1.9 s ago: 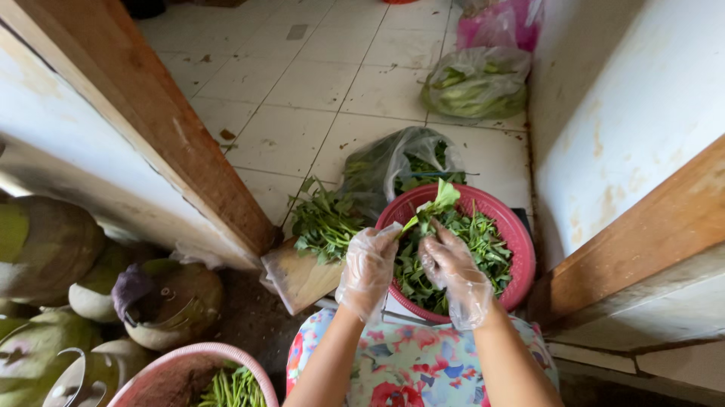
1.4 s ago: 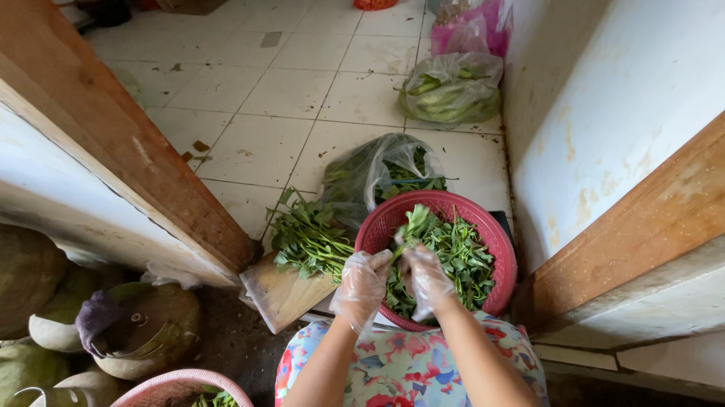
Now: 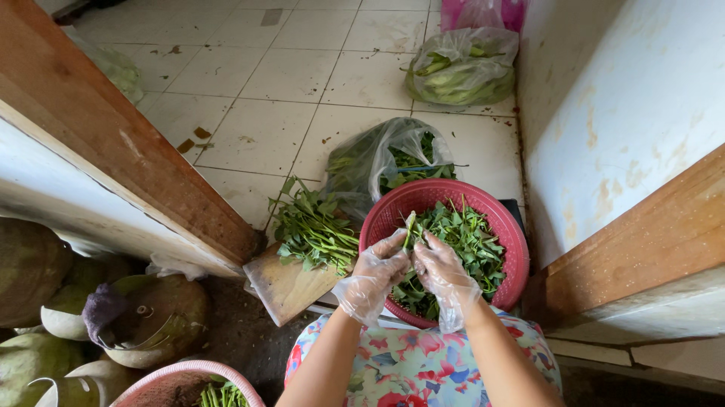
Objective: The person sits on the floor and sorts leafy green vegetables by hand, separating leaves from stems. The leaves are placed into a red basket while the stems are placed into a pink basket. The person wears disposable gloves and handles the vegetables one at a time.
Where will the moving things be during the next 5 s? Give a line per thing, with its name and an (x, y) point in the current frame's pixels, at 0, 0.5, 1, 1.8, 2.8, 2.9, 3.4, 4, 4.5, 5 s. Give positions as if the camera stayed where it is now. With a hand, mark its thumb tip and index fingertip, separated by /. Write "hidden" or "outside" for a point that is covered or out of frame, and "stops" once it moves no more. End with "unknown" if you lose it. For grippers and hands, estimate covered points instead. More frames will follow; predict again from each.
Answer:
small dark-bladed knife: (421, 240) (395, 236) (415, 244) (417, 242) (432, 219) (439, 235) (442, 255) (437, 248) (441, 250) (414, 228)
leafy green vegetable sprig: (409, 233) (398, 229) (402, 233) (406, 227) (438, 223) (439, 234) (439, 257) (441, 255) (439, 253) (423, 237)
leafy green vegetable sprig: hidden hidden hidden hidden hidden hidden hidden hidden (312, 217) (322, 188)
left hand: (408, 255)/(410, 232) (399, 248)/(403, 232) (401, 245)/(399, 245) (403, 243)/(397, 229) (413, 254)/(411, 236) (412, 255)/(410, 235) (382, 243)/(379, 242) (342, 239)/(339, 242) (324, 235)/(315, 232) (326, 222)/(333, 211)
right hand: (417, 243)/(410, 232) (403, 259)/(399, 229) (417, 255)/(416, 247) (412, 253)/(405, 244) (437, 235)/(435, 229) (437, 244)/(440, 231) (446, 264)/(451, 269) (448, 260)/(455, 264) (446, 259)/(449, 257) (426, 252)/(420, 248)

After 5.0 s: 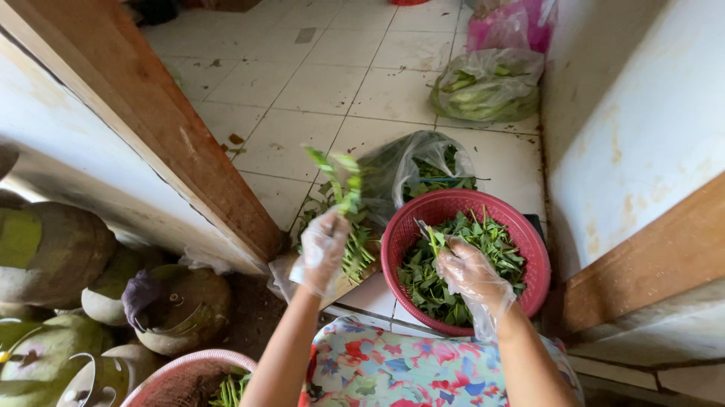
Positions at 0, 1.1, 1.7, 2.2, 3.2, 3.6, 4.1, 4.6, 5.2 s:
small dark-bladed knife: (426, 231) hidden hidden (459, 245) (456, 225) (452, 229) (447, 235) (433, 230) (426, 227)
leafy green vegetable sprig: (341, 189) (435, 236) (394, 241) (408, 234) (437, 221) (439, 224) (411, 218) stops
left hand: (343, 220)/(350, 210) (415, 251)/(416, 249) (398, 243)/(396, 237) (413, 247)/(416, 241) (449, 236)/(447, 231) (456, 239)/(456, 233) (414, 223)/(418, 205) (418, 234)/(414, 211) (416, 235)/(418, 213)
right hand: (437, 254)/(432, 251) (431, 234)/(433, 238) (454, 264)/(463, 262) (468, 251)/(475, 239) (463, 234)/(456, 223) (471, 235)/(471, 223) (449, 243)/(443, 236) (441, 247)/(429, 233) (432, 244)/(429, 223)

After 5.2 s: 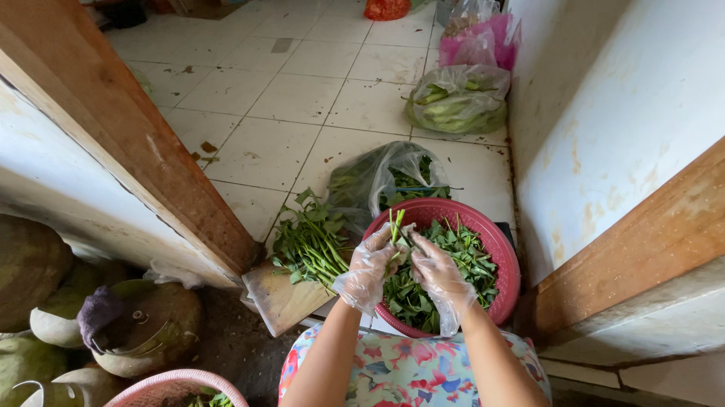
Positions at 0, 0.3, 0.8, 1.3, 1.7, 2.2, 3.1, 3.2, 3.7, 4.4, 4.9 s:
small dark-bladed knife: (407, 239) (402, 236) (411, 237) (401, 239) (398, 237) (411, 232) (407, 232) (403, 236) (415, 227) (429, 234) (414, 245)
leafy green vegetable sprig: (395, 231) (400, 230) (403, 235) (402, 234) (401, 232) (393, 230) (408, 229) (404, 228) (415, 240) (402, 239) (393, 222)
left hand: (396, 248)/(398, 225) (403, 249)/(405, 227) (405, 253)/(402, 225) (398, 253)/(401, 229) (397, 250)/(402, 235) (399, 246)/(394, 229) (406, 250)/(406, 235) (407, 250)/(407, 234) (419, 257)/(424, 238) (407, 247)/(406, 235) (393, 234)/(390, 219)
right hand: (413, 256)/(410, 235) (410, 260)/(407, 237) (413, 254)/(411, 234) (414, 261)/(409, 236) (409, 263)/(401, 239) (418, 251)/(418, 233) (415, 246)/(404, 244) (410, 262)/(405, 235) (420, 245)/(417, 229) (430, 244)/(425, 240) (417, 254)/(409, 246)

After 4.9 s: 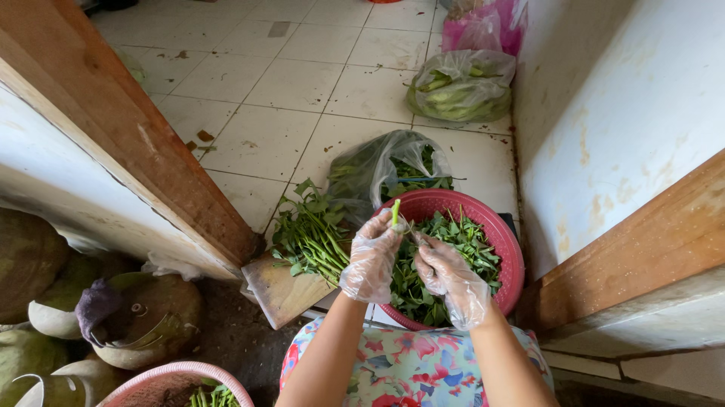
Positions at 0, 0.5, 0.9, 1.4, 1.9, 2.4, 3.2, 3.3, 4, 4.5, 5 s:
small dark-bladed knife: (417, 239) (418, 229) (409, 233) (410, 229) (407, 234) (416, 222) (433, 225) (419, 230) (414, 231) (416, 237) (403, 238)
leafy green vegetable sprig: (395, 215) (397, 225) (390, 225) (400, 227) (402, 220) (418, 233) (407, 235) (406, 230) stops
left hand: (395, 227)/(392, 211) (404, 238)/(405, 231) (406, 235)/(403, 229) (403, 244)/(396, 234) (403, 242)/(403, 215) (416, 254)/(420, 230) (406, 241)/(403, 217) (401, 234)/(402, 217) (403, 239)/(395, 219) (412, 250)/(402, 216) (410, 255)/(402, 212)
right hand: (420, 247)/(411, 239) (422, 245)/(412, 227) (413, 249)/(408, 231) (417, 246)/(414, 233) (411, 253)/(407, 230) (420, 238)/(414, 224) (429, 244)/(426, 222) (423, 247)/(417, 226) (419, 252)/(414, 228) (417, 254)/(411, 227) (414, 258)/(408, 233)

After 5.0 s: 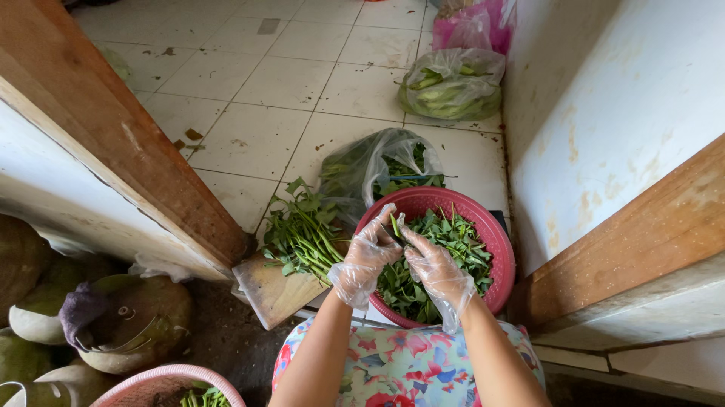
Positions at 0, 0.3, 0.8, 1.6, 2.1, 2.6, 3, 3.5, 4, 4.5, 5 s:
small dark-bladed knife: (394, 235) (400, 230) (395, 238) (397, 223) (435, 257) (423, 257) (413, 262) (408, 274) (406, 273) (380, 268) (270, 384)
long-stemmed leafy green sprig: hidden hidden hidden hidden hidden hidden (249, 225) (258, 209) (264, 201) (261, 232) (191, 396)
left hand: (401, 252)/(393, 209) (406, 251)/(398, 212) (398, 253)/(395, 212) (407, 258)/(409, 219) (361, 232)/(360, 213) (298, 262)/(296, 262) (257, 245)/(256, 237) (253, 217)/(255, 212) (276, 212)/(279, 205) (293, 242)/(280, 219) (215, 395)/(183, 406)
right hand: (405, 255)/(400, 230) (408, 252)/(402, 228) (406, 256)/(402, 231) (413, 247)/(409, 223) (434, 266)/(438, 256) (433, 268)/(435, 258) (424, 272)/(424, 261) (422, 286)/(420, 272) (420, 285)/(417, 271) (395, 288)/(379, 267) (263, 380)/(253, 352)

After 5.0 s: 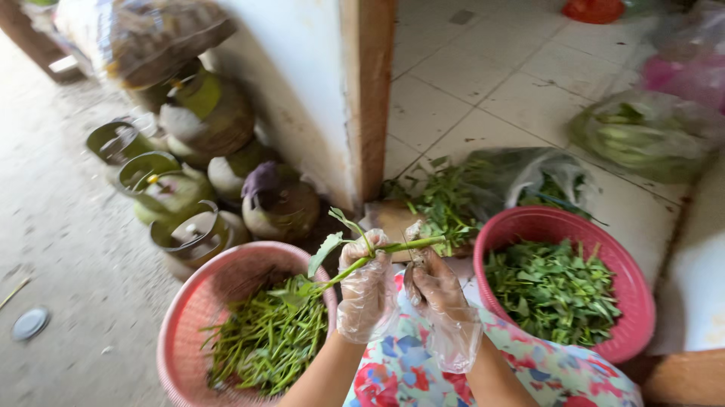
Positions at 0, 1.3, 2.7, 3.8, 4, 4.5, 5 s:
small dark-bladed knife: (412, 277) (480, 237) (574, 225) (544, 238) (529, 236) (545, 241) (532, 237)
long-stemmed leafy green sprig: (365, 251) (478, 224) (541, 212) (540, 227) stops
left hand: (386, 256)/(364, 252) (445, 267)/(468, 242) (530, 228)/(538, 224) (538, 244)/(550, 212) (538, 244)/(552, 212) (532, 241)/(541, 227) (534, 241)/(545, 226)
right hand: (412, 270)/(407, 249) (488, 258)/(477, 254) (579, 244)/(562, 240) (546, 256)/(545, 238) (528, 267)/(534, 241) (541, 259)/(546, 238) (525, 263)/(536, 236)

